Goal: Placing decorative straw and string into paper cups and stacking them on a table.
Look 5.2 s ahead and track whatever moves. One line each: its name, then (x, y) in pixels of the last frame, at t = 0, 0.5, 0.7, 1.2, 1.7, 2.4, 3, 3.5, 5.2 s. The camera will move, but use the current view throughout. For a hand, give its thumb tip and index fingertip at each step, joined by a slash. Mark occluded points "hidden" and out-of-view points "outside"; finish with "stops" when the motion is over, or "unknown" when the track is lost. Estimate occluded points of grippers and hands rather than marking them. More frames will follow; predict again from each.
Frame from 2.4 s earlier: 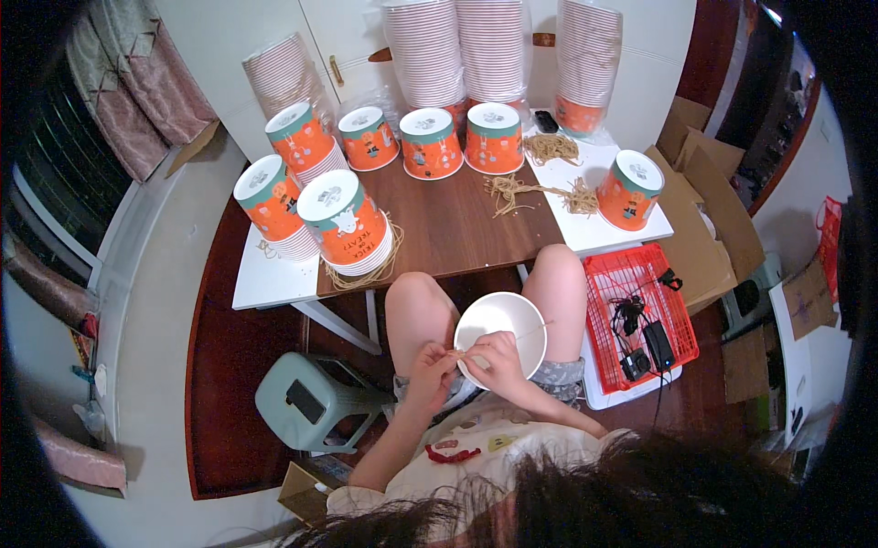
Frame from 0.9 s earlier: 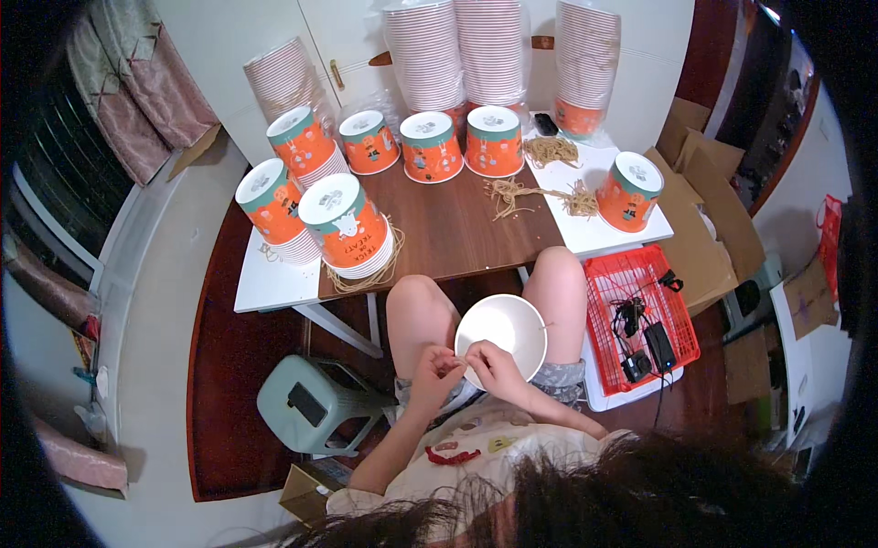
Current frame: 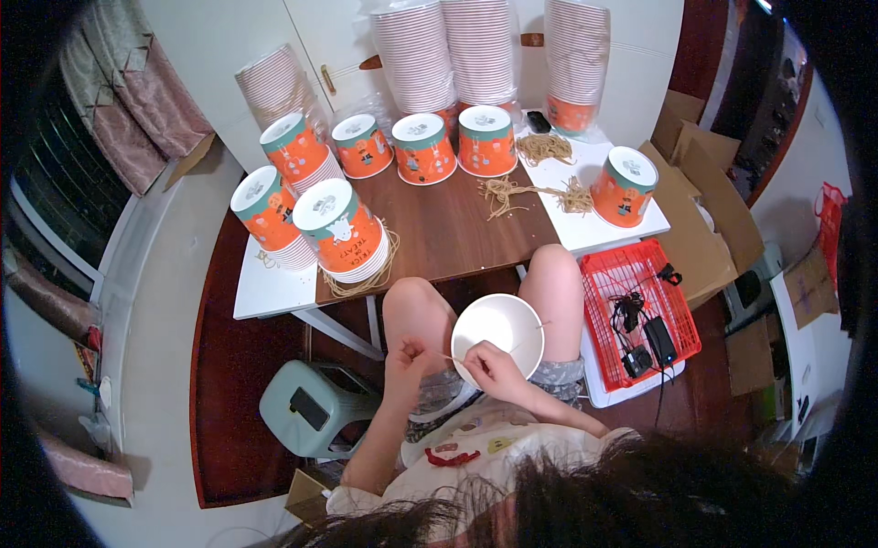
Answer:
piece of twine: (447, 358) (467, 373) (466, 376) (469, 380) (470, 401) (477, 400) (477, 397) (476, 399) (464, 408)
left hand: (431, 351)/(424, 344) (464, 379)/(464, 380) (462, 379)/(463, 383) (459, 375)/(459, 378) (456, 398)/(460, 397) (483, 411)/(490, 414) (483, 413)/(482, 413) (482, 410)/(481, 411) (447, 390)/(448, 392)
right hand: (468, 364)/(469, 362) (476, 375)/(477, 371) (480, 378)/(479, 373) (483, 383)/(482, 380) (492, 404)/(489, 398) (494, 413)/(497, 407) (495, 413)/(495, 405) (493, 415)/(492, 407) (504, 444)/(506, 436)

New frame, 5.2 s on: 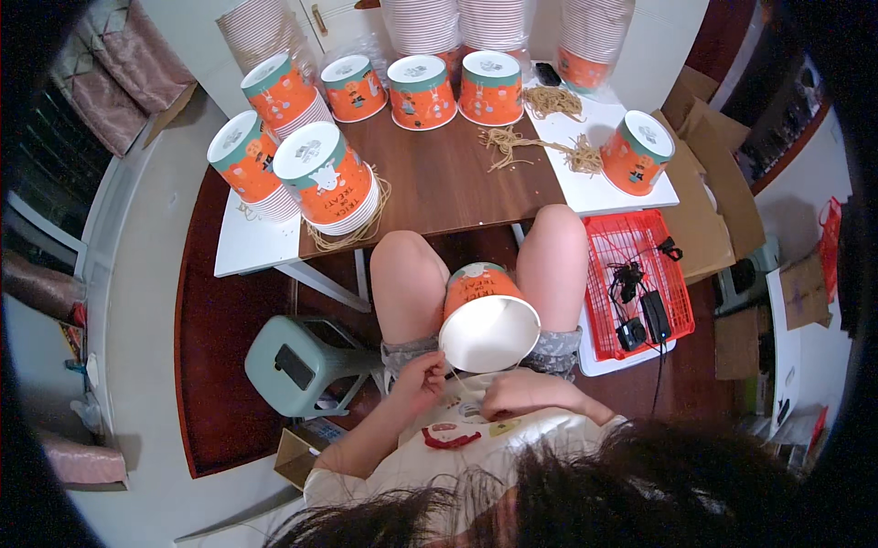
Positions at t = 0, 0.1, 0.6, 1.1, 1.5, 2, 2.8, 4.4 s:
orange trick-or-treat paper bucket: (487, 316) (488, 316) (488, 314) (487, 314) (485, 314) (487, 316) (293, 118) (327, 172)
piece of twine: (456, 375) (455, 375) (448, 365) (448, 372) (451, 372) (445, 347) hidden hidden
left hand: (438, 354)/(438, 357) (437, 355)/(437, 358) (442, 360)/(445, 360) (440, 361)/(442, 366) (432, 357)/(429, 353) (445, 334)/(437, 329) (266, 172)/(258, 171) (327, 175)/(319, 162)
right hand: (496, 418)/(499, 409) (499, 425)/(500, 416) (448, 379)/(453, 375) (456, 387)/(464, 386) (472, 398)/(470, 386) (488, 388)/(467, 379) (346, 235)/(324, 223) (376, 262)/(356, 253)

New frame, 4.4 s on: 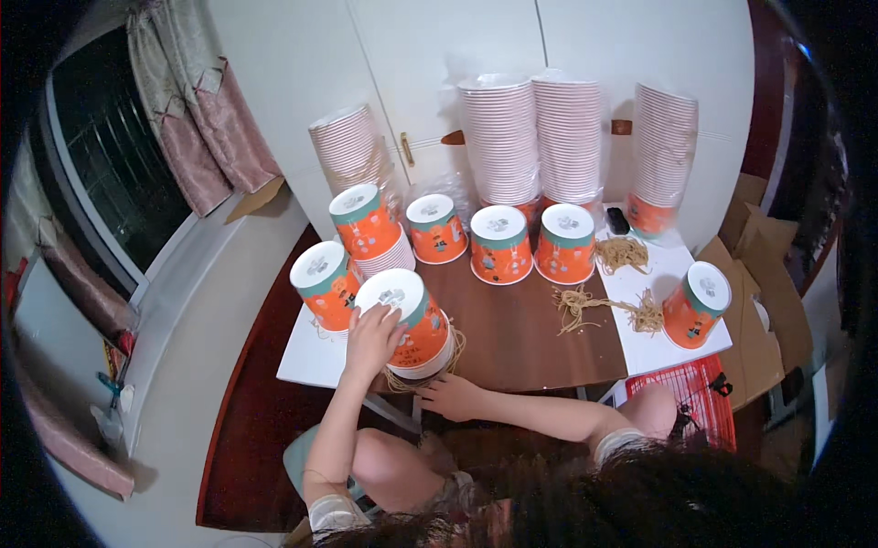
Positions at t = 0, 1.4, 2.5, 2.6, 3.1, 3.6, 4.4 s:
orange trick-or-treat paper bucket: (405, 318) (408, 293) stops
orange printed paper bucket: (501, 245) (527, 323) (522, 343) (518, 337) stops
piece of twine: hidden hidden (582, 292) (513, 323) (501, 361) (493, 369) (492, 372)
left hand: (407, 327)/(400, 313) (473, 306)/(477, 308) (481, 333)/(481, 320) (474, 324)/(475, 306) stops
right hand: (439, 407)/(421, 396) (586, 332)/(585, 325) (533, 301)/(531, 296) (522, 322)/(519, 316) (494, 363)/(494, 361) (490, 371)/(489, 369) (490, 373)/(490, 372)

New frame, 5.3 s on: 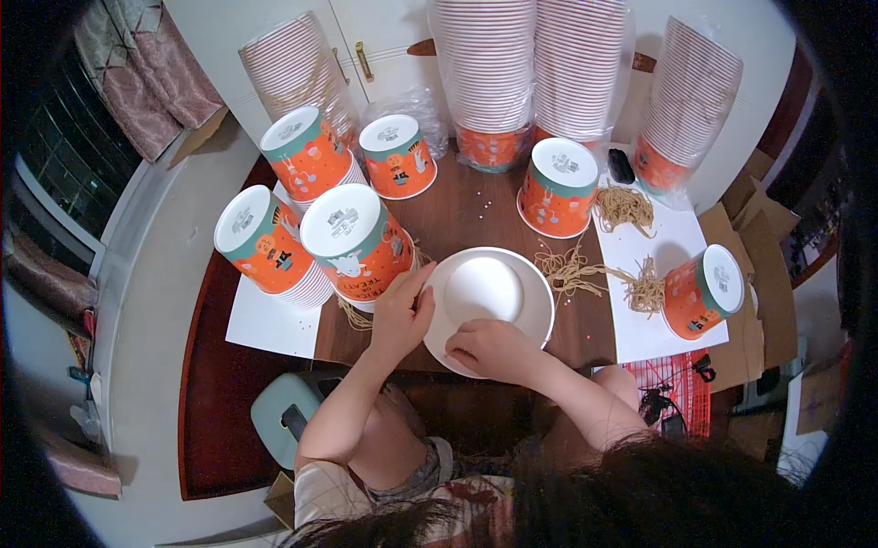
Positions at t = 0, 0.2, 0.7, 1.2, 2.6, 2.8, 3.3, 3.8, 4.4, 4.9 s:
orange printed paper bucket: (486, 310) (485, 310) (487, 311) (485, 308) (489, 312) (490, 313) (492, 308) (497, 298) (510, 273) (509, 272)
piece of twine: (454, 353) (454, 353) (451, 355) (450, 353) (453, 355) (453, 355) hidden hidden (472, 320) (473, 322)
right hand: (454, 355)/(454, 351) (453, 355)/(454, 352) (451, 357)/(455, 354) (456, 349)/(455, 346) (455, 357)/(463, 356) (454, 357)/(462, 355) (456, 360)/(465, 357) (466, 364)/(472, 358) (481, 326)/(477, 317) (482, 324)/(473, 299)

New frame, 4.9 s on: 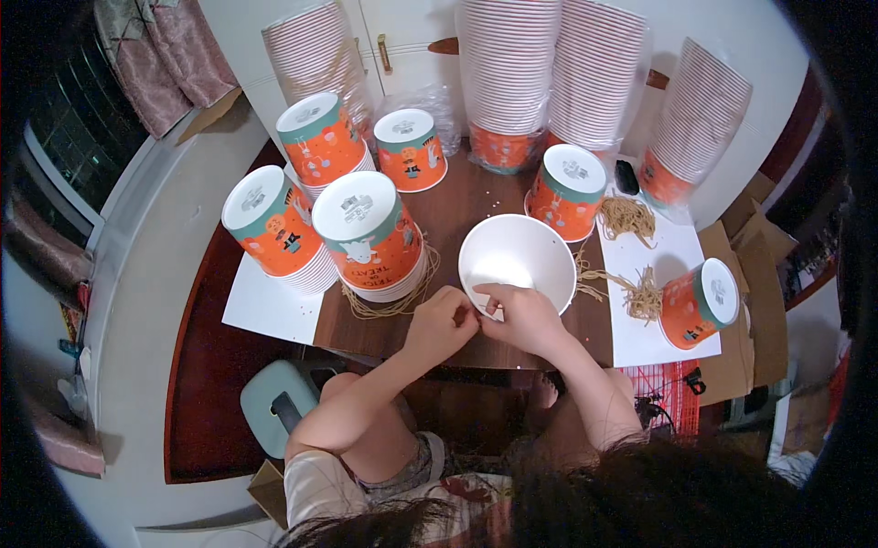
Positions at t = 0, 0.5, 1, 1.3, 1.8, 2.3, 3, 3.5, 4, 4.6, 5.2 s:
orange printed paper bucket: (517, 270) (521, 267) (517, 272) (518, 272) (511, 253) (472, 361) (489, 417) (486, 425) stops
piece of twine: (479, 316) (466, 298) (475, 293) (462, 284) (455, 300) (419, 386) (492, 437) (478, 456) (407, 369) (436, 429) (430, 443)
left hand: (469, 311)/(466, 304) (438, 290)/(437, 287) (467, 269)/(469, 268) (441, 268)/(437, 268) (452, 286)/(447, 296) (420, 390)/(405, 395) (435, 421)/(431, 427) (425, 425)/(428, 421) (434, 428)/(445, 425) (425, 421)/(435, 420) (428, 431)/(423, 426)
right hand: (488, 319)/(480, 294) (488, 313)/(491, 284) (486, 282)/(483, 279) (480, 300)/(487, 278) (483, 320)/(485, 318) (485, 421)/(487, 390) (587, 391)/(588, 385) (516, 447)/(513, 441) (384, 319)/(396, 317) (442, 431)/(446, 426) (437, 458)/(433, 451)

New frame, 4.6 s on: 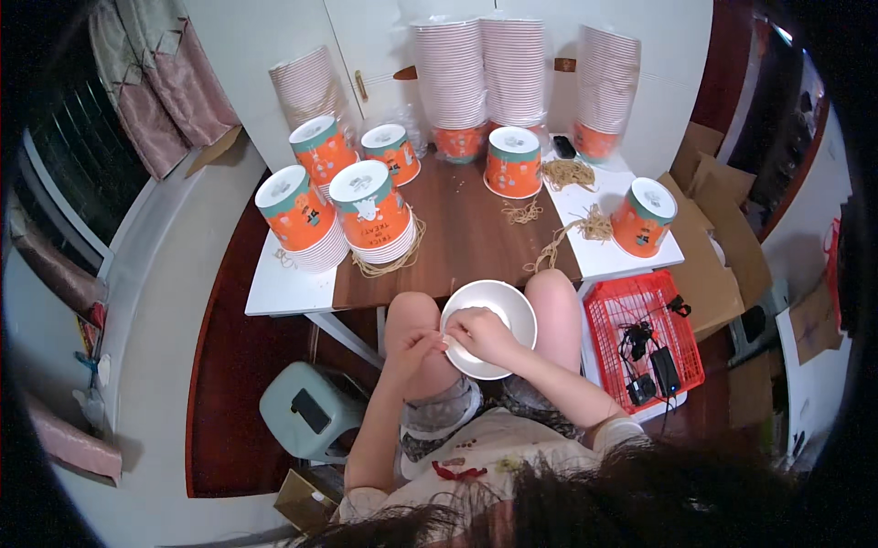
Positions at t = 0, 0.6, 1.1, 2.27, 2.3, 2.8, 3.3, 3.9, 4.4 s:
piece of twine: (444, 338) (443, 356) stops
left hand: (435, 335)/(443, 335) (438, 347)/(434, 344) (433, 347)/(429, 344) (442, 353)/(441, 347) stops
right hand: (450, 334)/(452, 331) (451, 369)/(446, 362) (449, 348)/(451, 344) (450, 348)/(452, 347) (450, 348)/(452, 347) (451, 351)/(454, 346) (460, 351)/(457, 345) (455, 357)/(458, 350) (452, 356)/(453, 351)

